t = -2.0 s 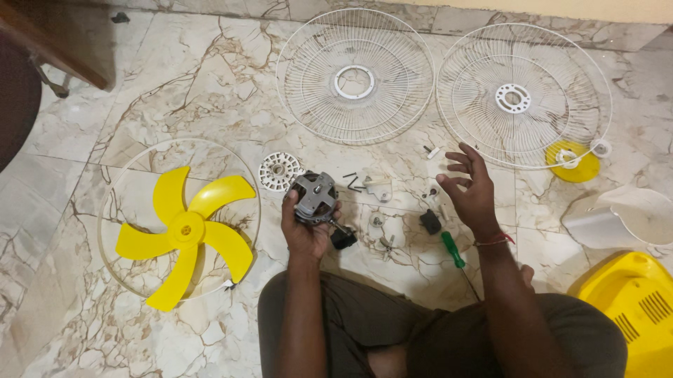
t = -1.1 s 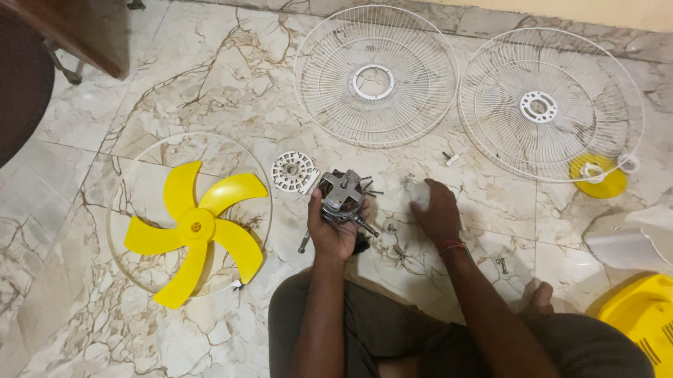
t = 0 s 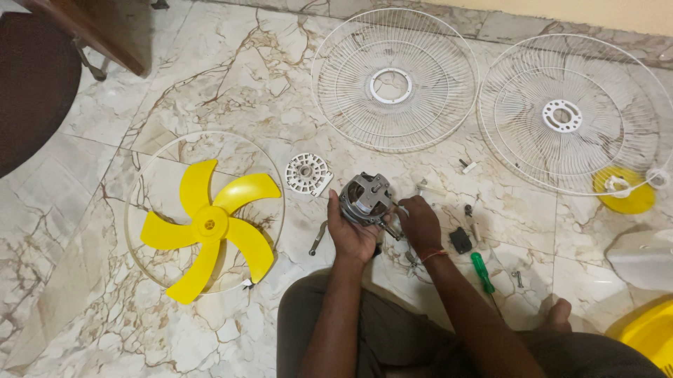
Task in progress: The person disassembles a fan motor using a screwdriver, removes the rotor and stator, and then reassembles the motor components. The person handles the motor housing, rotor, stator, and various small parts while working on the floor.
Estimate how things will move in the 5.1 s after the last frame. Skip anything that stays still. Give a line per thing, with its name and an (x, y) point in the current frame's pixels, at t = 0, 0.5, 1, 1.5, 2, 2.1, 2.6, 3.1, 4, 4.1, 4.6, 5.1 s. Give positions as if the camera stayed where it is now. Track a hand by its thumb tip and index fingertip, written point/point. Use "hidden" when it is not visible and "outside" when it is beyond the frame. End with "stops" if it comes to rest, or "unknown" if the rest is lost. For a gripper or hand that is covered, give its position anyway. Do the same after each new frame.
grey metal fan motor: (367, 200) (370, 200) (375, 201) (377, 203) (400, 209) (406, 214) (421, 222) (425, 221) (421, 224) stops
long dark screw: (401, 208) (410, 172) (399, 196) (458, 190) (540, 181) (535, 198) (520, 207) (472, 227) (444, 230) (444, 230) (443, 231) hidden
left hand: (328, 192)/(365, 181) (334, 191)/(371, 182) (340, 190)/(377, 183) (356, 194)/(382, 185) (385, 211)/(405, 191) (396, 216)/(413, 194) (415, 228)/(428, 204) (441, 233)/(427, 209) (448, 240)/(421, 205) stops
right hand: (398, 209)/(401, 205) (417, 183)/(411, 180) (402, 200)/(400, 191) (402, 203)/(398, 194) (540, 190)/(526, 190) (536, 205)/(525, 207) (521, 214)/(510, 215) (483, 235)/(487, 222) (451, 240)/(452, 231) (450, 240)/(452, 230) (449, 240)/(451, 228) (440, 235)/(440, 228)

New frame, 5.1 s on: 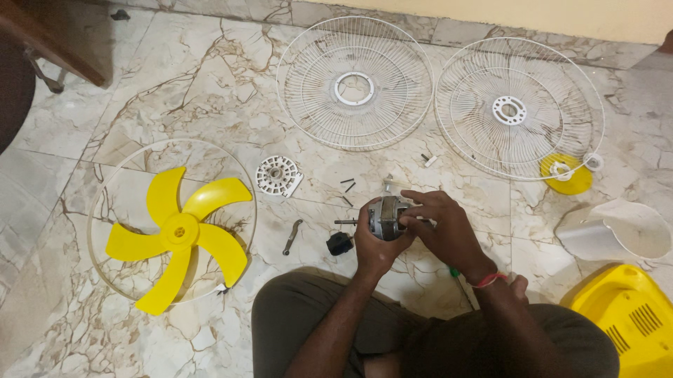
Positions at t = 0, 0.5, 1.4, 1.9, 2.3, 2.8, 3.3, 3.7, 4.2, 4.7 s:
green-handled screwdriver: (454, 272) (454, 272) (454, 272) (454, 272) (454, 272) (454, 272) (454, 272) (457, 273) (492, 194) (456, 204)
left hand: (414, 231)/(385, 199) (412, 230)/(382, 197) (414, 230)/(382, 196) (414, 230)/(382, 196) (415, 230)/(382, 196) (415, 232)/(382, 196) (396, 220)/(377, 199) (388, 217)/(372, 201) (398, 221)/(380, 201) (402, 222)/(383, 201)
right hand: (404, 224)/(403, 217) (405, 226)/(404, 214) (406, 228)/(408, 212) (406, 220)/(408, 216) (405, 223)/(406, 216) (408, 227)/(405, 217) (482, 200)/(484, 193) (445, 264)/(456, 251) (526, 191)/(529, 181) (483, 205)/(490, 192)

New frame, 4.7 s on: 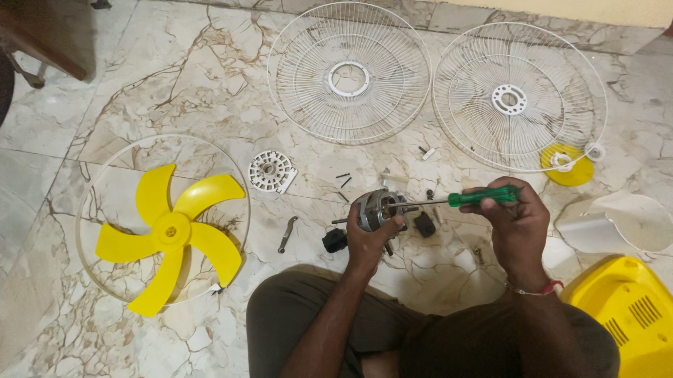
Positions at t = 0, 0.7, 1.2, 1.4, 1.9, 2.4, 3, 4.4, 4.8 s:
green-handled screwdriver: (455, 200) (457, 203) (457, 210) stops
right hand: (483, 200)/(490, 186) (483, 201)/(490, 188) (480, 213)/(481, 201) (483, 204)/(478, 199) (477, 219)/(482, 202) (477, 219)/(475, 203) (474, 221)/(480, 198) (475, 219)/(477, 205) (476, 212)/(475, 205)

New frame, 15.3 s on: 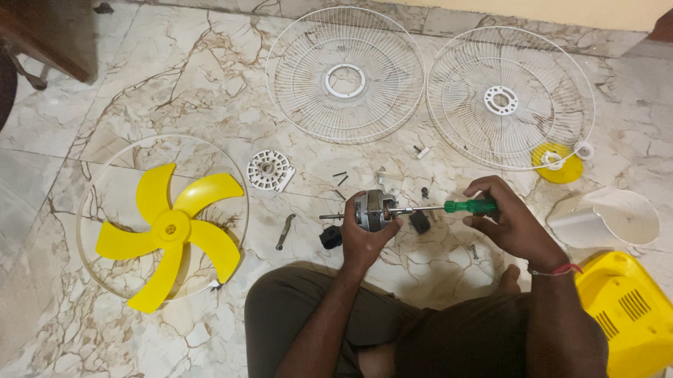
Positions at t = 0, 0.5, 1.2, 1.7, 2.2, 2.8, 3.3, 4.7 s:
right hand: (466, 222)/(469, 197) (470, 212)/(468, 199) (467, 217)/(470, 202) (470, 207)/(465, 204) (466, 218)/(472, 201) (466, 210)/(465, 203) (468, 216)/(471, 201) (471, 213)/(472, 201)

